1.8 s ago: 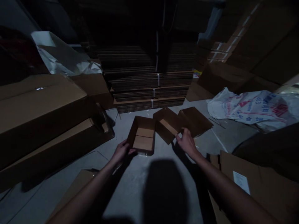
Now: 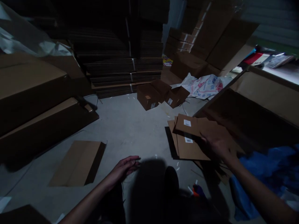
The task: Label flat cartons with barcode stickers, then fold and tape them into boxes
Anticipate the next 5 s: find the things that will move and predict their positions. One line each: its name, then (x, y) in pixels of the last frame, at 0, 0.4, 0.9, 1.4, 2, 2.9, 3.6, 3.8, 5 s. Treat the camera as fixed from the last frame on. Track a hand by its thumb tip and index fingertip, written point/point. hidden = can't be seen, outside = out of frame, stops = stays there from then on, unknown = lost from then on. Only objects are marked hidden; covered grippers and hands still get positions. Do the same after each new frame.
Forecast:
brown carton with barcode label: (200, 131) (133, 150) (133, 165) (136, 161) (140, 153) (148, 160) (148, 159) (148, 158) (136, 158)
orange and blue tape dispenser: (197, 192) hidden hidden hidden hidden hidden hidden (194, 189) (160, 149)
left hand: (137, 159)/(140, 157) (126, 147)/(107, 130) (122, 153)/(114, 141) (116, 156)/(113, 142) (128, 156)/(119, 147) (140, 160)/(135, 144) (144, 168)/(145, 151) (144, 169)/(146, 151) (150, 165)/(154, 157)
right hand: (203, 139)/(201, 134) (148, 155)/(146, 153) (150, 168)/(145, 160) (153, 157)/(152, 160) (154, 152)/(151, 147) (163, 161)/(159, 151) unknown

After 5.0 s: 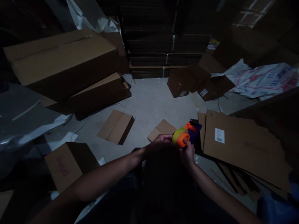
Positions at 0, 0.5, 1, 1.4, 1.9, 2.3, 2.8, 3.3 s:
orange and blue tape dispenser: (186, 135) (184, 136) (184, 136) (182, 138) (183, 137) (183, 138) (182, 140) (180, 140)
left hand: (176, 144)/(179, 140) (173, 133)/(179, 139) (173, 139)/(174, 140) (171, 137)/(173, 142) (171, 139)/(176, 143) (172, 139)/(174, 144) (171, 139)/(174, 144) (168, 142)/(173, 141)

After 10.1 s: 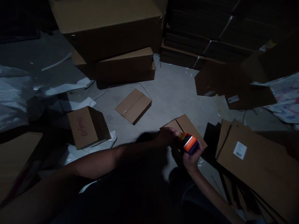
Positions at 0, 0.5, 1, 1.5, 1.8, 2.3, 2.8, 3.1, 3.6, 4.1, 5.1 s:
brown carton with barcode label: (183, 133) (183, 133) (183, 133) (183, 133) (183, 133) (183, 133) (183, 133) (183, 133) (183, 133) (190, 135) (201, 138)
orange and blue tape dispenser: (189, 142) (189, 142) (186, 143) (188, 142) (190, 140) (192, 134) (192, 134) (193, 134) (193, 135) (200, 139) (206, 163)
left hand: (180, 133)/(175, 139) (179, 131)/(178, 136) (178, 133)/(177, 135) (179, 131)/(176, 133) (183, 128)/(178, 130) (179, 117)/(178, 112) (175, 113)/(173, 110) (174, 112)/(172, 109) (171, 120)/(168, 116) (182, 118)/(178, 124) (192, 160)/(197, 142)
right hand: (185, 150)/(196, 141) (185, 148)/(196, 140) (183, 150)/(193, 140) (184, 149)/(195, 140) (184, 147)/(196, 138) (191, 143)/(202, 131) (197, 145)/(201, 129) (196, 144)/(202, 129) (195, 144)/(201, 129) (203, 151)/(206, 136) (211, 176)/(211, 163)

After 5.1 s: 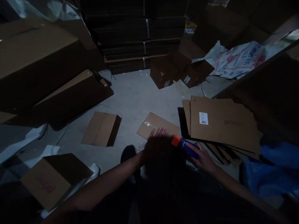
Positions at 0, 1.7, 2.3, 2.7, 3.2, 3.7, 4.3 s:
brown carton with barcode label: (159, 133) (149, 133) (135, 74) stops
brown carton with barcode label: (224, 123) (224, 123) (224, 123) (223, 123) (152, 133) stops
orange and blue tape dispenser: (184, 147) hidden hidden (200, 170) hidden hidden hidden
left hand: (171, 152)/(170, 133) (124, 132)/(130, 128) (129, 123)/(122, 113) (138, 130)/(136, 122) (153, 136)/(149, 125) (154, 139)/(149, 127) (134, 127)/(137, 115)
right hand: (193, 156)/(187, 145) (170, 133)/(162, 138) (157, 107)/(158, 100) (194, 137)/(191, 126) unknown

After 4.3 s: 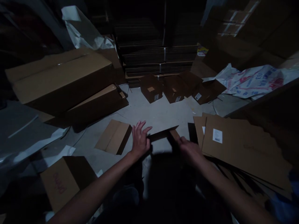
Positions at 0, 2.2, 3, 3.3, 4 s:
brown carton with barcode label: (163, 143) (163, 150) (157, 149) stops
orange and blue tape dispenser: hidden (177, 152) (171, 159) (169, 156) (164, 154)
left hand: (146, 137)/(151, 126) (153, 161)/(164, 149) (155, 148)/(158, 153) (151, 139)/(149, 142) (147, 137)/(146, 137)
right hand: (182, 149)/(176, 140) (179, 160)/(182, 149) (180, 167)/(175, 151) (180, 168)/(172, 153) (172, 164)/(164, 150)

